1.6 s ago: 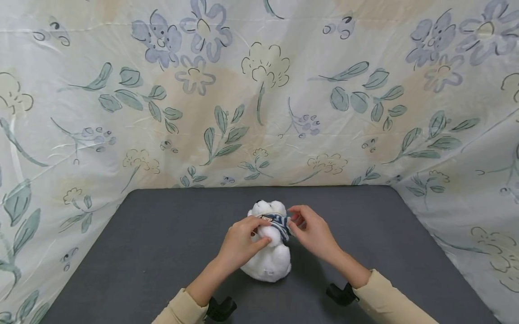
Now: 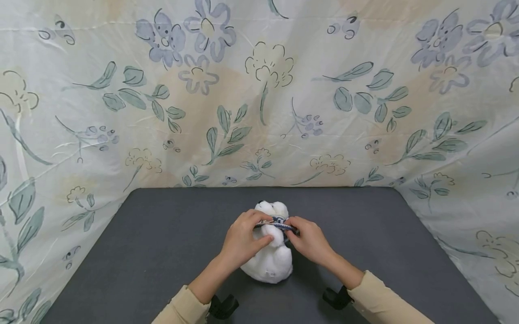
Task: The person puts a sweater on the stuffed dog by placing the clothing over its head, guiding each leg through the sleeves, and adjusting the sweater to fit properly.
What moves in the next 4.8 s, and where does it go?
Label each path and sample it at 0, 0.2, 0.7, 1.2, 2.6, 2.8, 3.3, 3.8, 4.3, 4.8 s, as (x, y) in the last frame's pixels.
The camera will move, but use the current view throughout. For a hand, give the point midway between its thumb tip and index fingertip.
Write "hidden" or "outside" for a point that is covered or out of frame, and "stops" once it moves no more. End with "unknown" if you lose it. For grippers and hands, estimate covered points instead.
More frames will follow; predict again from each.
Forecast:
blue and white striped sweater: (277, 224) (278, 225) (277, 225) (276, 227) (275, 232) (276, 233) (277, 232) (275, 232) stops
right hand: (287, 233) (286, 233) (283, 230) (282, 230) (284, 233) (284, 234) (284, 236) (285, 238) (286, 240) (285, 248)

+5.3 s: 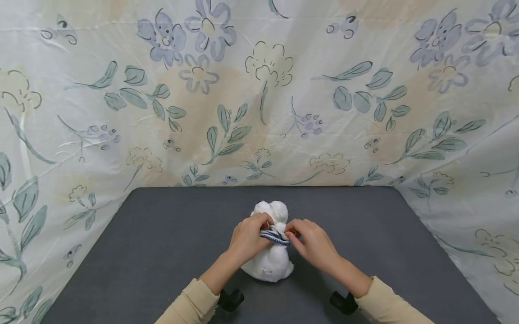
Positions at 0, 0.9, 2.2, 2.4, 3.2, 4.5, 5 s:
left hand: (273, 233) (275, 232) (282, 230) (283, 227) (285, 231) (287, 231) (282, 232)
right hand: (288, 235) (282, 233) (283, 230) (283, 228) stops

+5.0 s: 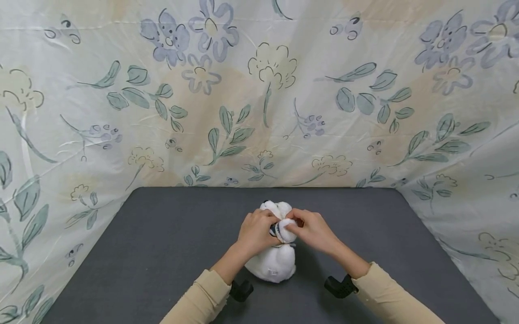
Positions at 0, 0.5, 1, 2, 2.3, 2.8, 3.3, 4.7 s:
left hand: (284, 233) (282, 232) (287, 233) (283, 233) (284, 233) (270, 233) (258, 238) (275, 230)
right hand: (286, 226) (288, 225) (287, 224) (287, 226) (287, 227) (287, 228) (287, 228) (304, 236)

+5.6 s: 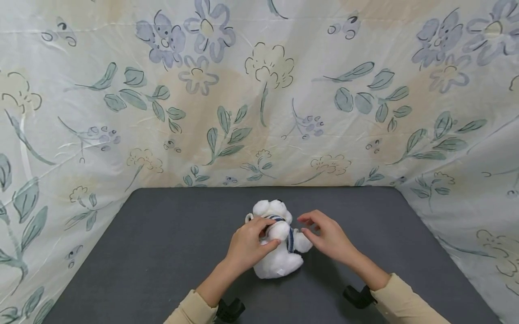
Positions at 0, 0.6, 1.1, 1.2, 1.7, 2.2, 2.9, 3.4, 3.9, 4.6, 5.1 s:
blue and white striped sweater: (286, 231) (276, 221) (274, 222) (273, 222) (268, 224) (268, 225) (270, 225) (270, 226) (271, 230) (274, 233) (277, 235)
left hand: (280, 234) (280, 234) (278, 237) (275, 236) (258, 226) (260, 233) (265, 234) (264, 235) (264, 237) (270, 238) (275, 238)
right hand: (302, 228) (285, 235) (284, 238) (284, 238) (285, 238) (286, 237) (284, 238) (281, 239) stops

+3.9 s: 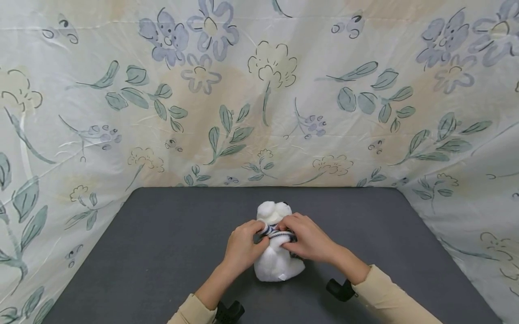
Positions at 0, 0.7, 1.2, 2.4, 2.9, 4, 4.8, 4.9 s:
left hand: (266, 238) (272, 239) (277, 239) (269, 239) (271, 240) (271, 231) stops

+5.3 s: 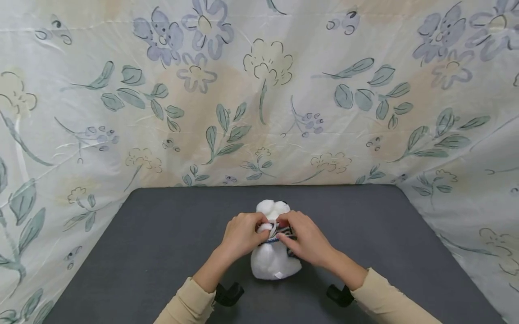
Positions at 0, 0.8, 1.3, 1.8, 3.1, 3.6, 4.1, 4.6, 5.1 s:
right hand: (277, 231) (267, 233) (270, 233) (273, 231) (271, 232) (266, 234) (268, 232) stops

